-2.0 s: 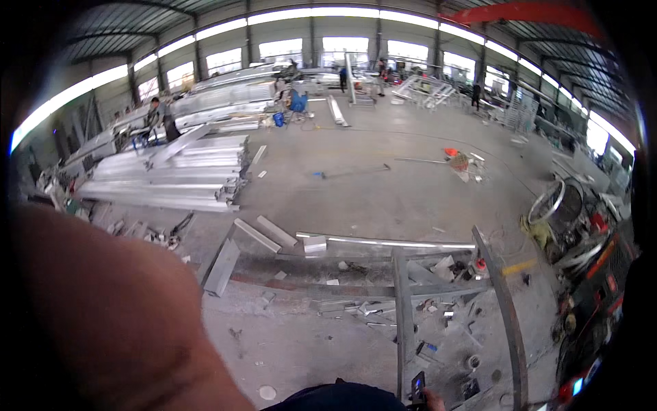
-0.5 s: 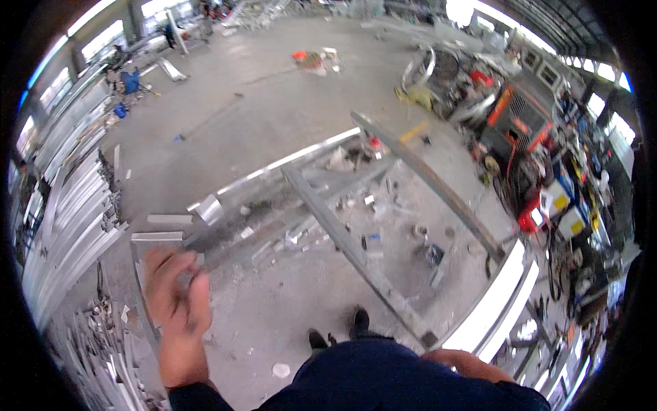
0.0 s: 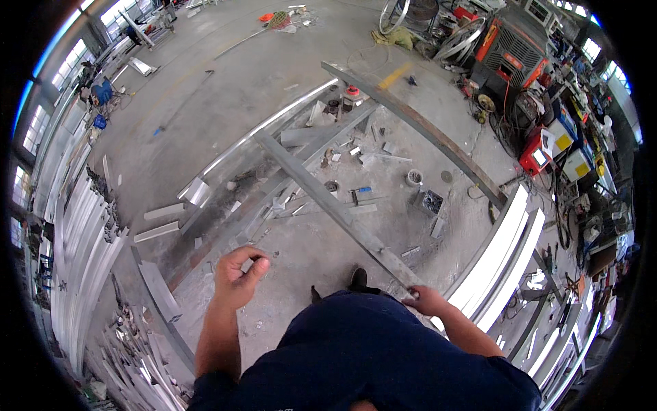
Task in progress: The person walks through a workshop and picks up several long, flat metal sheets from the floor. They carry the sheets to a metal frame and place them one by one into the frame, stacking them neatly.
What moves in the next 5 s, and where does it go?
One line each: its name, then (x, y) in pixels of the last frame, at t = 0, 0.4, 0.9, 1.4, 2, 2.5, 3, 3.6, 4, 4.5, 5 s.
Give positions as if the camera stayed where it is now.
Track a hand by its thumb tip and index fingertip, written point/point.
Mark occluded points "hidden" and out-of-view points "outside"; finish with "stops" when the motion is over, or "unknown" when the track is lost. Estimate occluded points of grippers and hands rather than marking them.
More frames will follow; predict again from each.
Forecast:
left hand: (267, 263)/(265, 261) (265, 288)/(258, 288) (238, 251)/(236, 257) (264, 264)/(257, 266) (277, 289)/(273, 294) (264, 308)/(262, 314) (262, 282)/(259, 282) (257, 297)/(256, 297) (256, 289)/(254, 290) (246, 258)/(249, 262) (261, 208)/(261, 211)
right hand: (405, 301)/(411, 289) (532, 207)/(507, 232) (565, 215)/(540, 226) (402, 256)/(405, 261) (449, 251)/(447, 256) (417, 278)/(418, 281) (417, 274)/(417, 277) (408, 270)/(409, 275) (405, 275)/(405, 279) (409, 269)/(408, 275) (400, 246)/(406, 251)

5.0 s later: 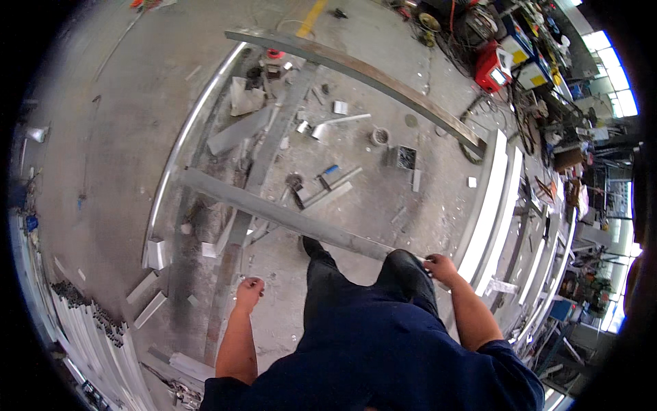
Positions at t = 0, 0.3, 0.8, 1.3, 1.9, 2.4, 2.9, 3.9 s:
short aluminum tube offcut: hidden hidden (312, 185) (312, 185) (313, 184) (313, 183) (352, 130) (438, 249)
short aluminum tube offcut: hidden hidden (300, 189) (300, 189) (300, 189) (310, 191) (357, 139) (438, 272)
left hand: (262, 282)/(261, 283) (239, 273)/(237, 274) (248, 227)/(240, 237) (240, 199)/(225, 221) (239, 197)/(227, 215) (244, 194)/(227, 214) (244, 203)/(230, 222) (283, 304)/(282, 308)
right hand: (424, 265)/(426, 261) (453, 258)/(454, 252) (403, 171)/(404, 169) (342, 165)/(341, 153) (322, 146)/(318, 135) (327, 198)/(321, 196) (374, 153)/(366, 138) (432, 281)/(437, 262)

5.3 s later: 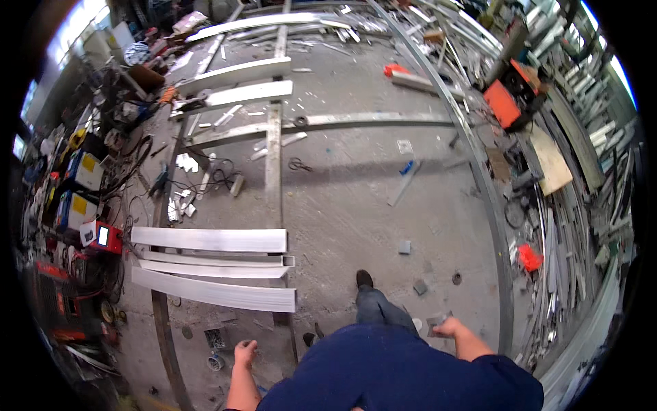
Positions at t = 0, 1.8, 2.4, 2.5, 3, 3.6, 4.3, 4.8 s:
short aluminum tube offcut: (441, 320) (359, 94) (278, 91) (262, 91) (189, 100) (131, 180) (129, 267) (114, 256)
short aluminum tube offcut: (433, 329) hidden hidden hidden (198, 104) hidden hidden hidden
left hand: (255, 342)/(254, 342) (260, 198)/(257, 210) (238, 199)/(237, 211) (225, 199)/(224, 210) (216, 275)/(223, 279) (280, 228)/(285, 225) (222, 208)/(233, 209) (231, 229)/(237, 230)
right hand: (433, 333)/(440, 326) (363, 105)/(369, 108) (334, 119)/(339, 121) (324, 119)/(329, 120) (209, 104)/(208, 98) (143, 173)/(137, 173) (131, 260)/(128, 263) (125, 245)/(121, 251)

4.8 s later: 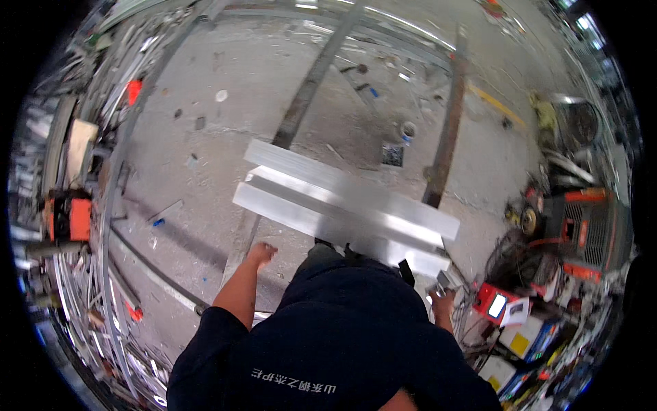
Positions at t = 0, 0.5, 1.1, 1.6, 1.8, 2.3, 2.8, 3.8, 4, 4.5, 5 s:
short aluminum tube offcut: (449, 281) (433, 298) (451, 242) (440, 215) (440, 214) (428, 231) (418, 207) (437, 230) (442, 208) (431, 258) (431, 252)
short aluminum tube offcut: hidden (422, 308) (440, 247) (429, 226) (428, 226) (412, 240) (402, 223) (420, 237) (425, 218) (413, 263) (415, 255)
left hand: (268, 254)/(266, 251) (261, 249)/(259, 251) (252, 246)/(248, 247) (258, 284)/(258, 287) (258, 277)/(256, 278) (244, 274)/(246, 273) (233, 202)/(233, 205) (248, 173)/(248, 175) (240, 183)/(238, 187) (284, 134)/(280, 137) (259, 171)/(256, 175)
right hand: (425, 291)/(439, 285) (412, 302)/(423, 301) (440, 251)/(448, 250) (426, 229)/(438, 225) (424, 227)/(435, 224) (401, 241)/(417, 239) (393, 222)/(414, 223) (417, 236)/(430, 243) (421, 214)/(433, 219) (412, 259)/(423, 264) (411, 253)/(421, 258)

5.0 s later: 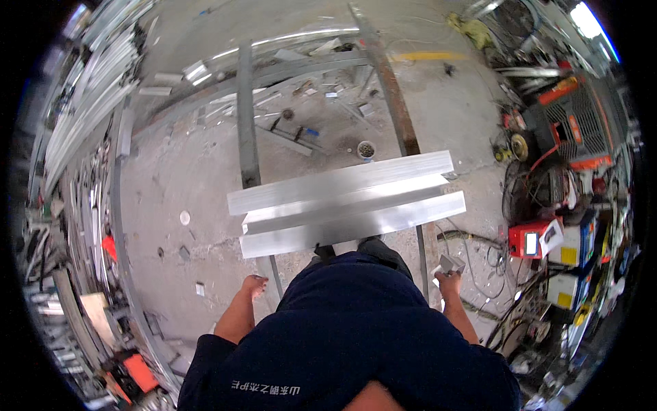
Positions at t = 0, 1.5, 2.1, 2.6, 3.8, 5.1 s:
short aluminum tube offcut: (452, 264) (434, 215) (440, 218) (471, 219) (443, 185) (406, 155)
short aluminum tube offcut: (438, 274) (425, 240) (432, 247) (455, 244) (440, 206) (389, 187)
left hand: (265, 278)/(265, 282) (264, 287)/(263, 289) (276, 239)/(274, 241) (296, 253)/(295, 255) (295, 273)/(293, 278) (308, 296)/(302, 296)
right hand: (434, 276)/(445, 273) (420, 238)/(432, 235) (427, 246)/(440, 240) (456, 238)/(466, 236) (439, 205)/(444, 199) (391, 181)/(396, 174)

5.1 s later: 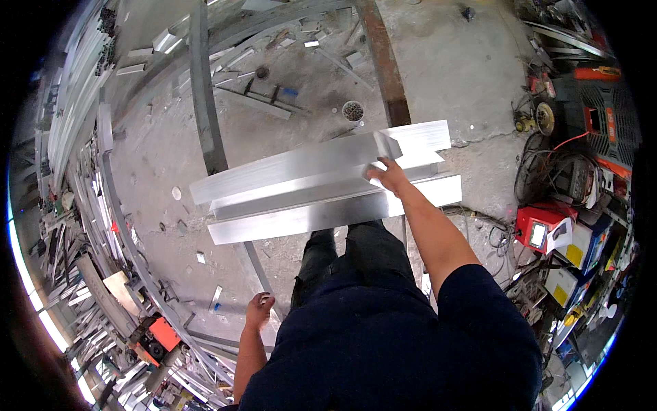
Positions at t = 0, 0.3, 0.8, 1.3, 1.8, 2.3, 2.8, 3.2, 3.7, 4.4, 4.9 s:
short aluminum tube offcut: (387, 146) (388, 148) (374, 148) (370, 156) (374, 145) stops
short aluminum tube offcut: (372, 173) (369, 180) (365, 184) (369, 190) (383, 170) (413, 141) (406, 134) (416, 138) stops
long rectangular aluminum profile: (337, 212) (337, 212) (337, 212) (337, 212) (337, 212) (337, 212) (337, 212) (337, 212) (320, 220) (323, 237) (307, 236)
left hand: (273, 299)/(269, 296) (272, 304)/(269, 301) (276, 308)/(274, 305) (277, 310)/(274, 306) (276, 312)/(273, 307) (278, 307)/(274, 304) (280, 308)/(275, 305) (256, 275)/(253, 272) (224, 228)/(217, 230) (220, 221)/(206, 220) (222, 217)/(215, 213)
right hand: (369, 173)/(379, 158) (367, 183)/(379, 157) (362, 187)/(369, 152) (364, 196)/(377, 166) (379, 175)/(393, 153) (407, 142)/(422, 133) (410, 127)/(423, 114) (375, 185)/(385, 156) (349, 222)/(338, 192) (337, 222)/(346, 199) (396, 155)/(392, 134)

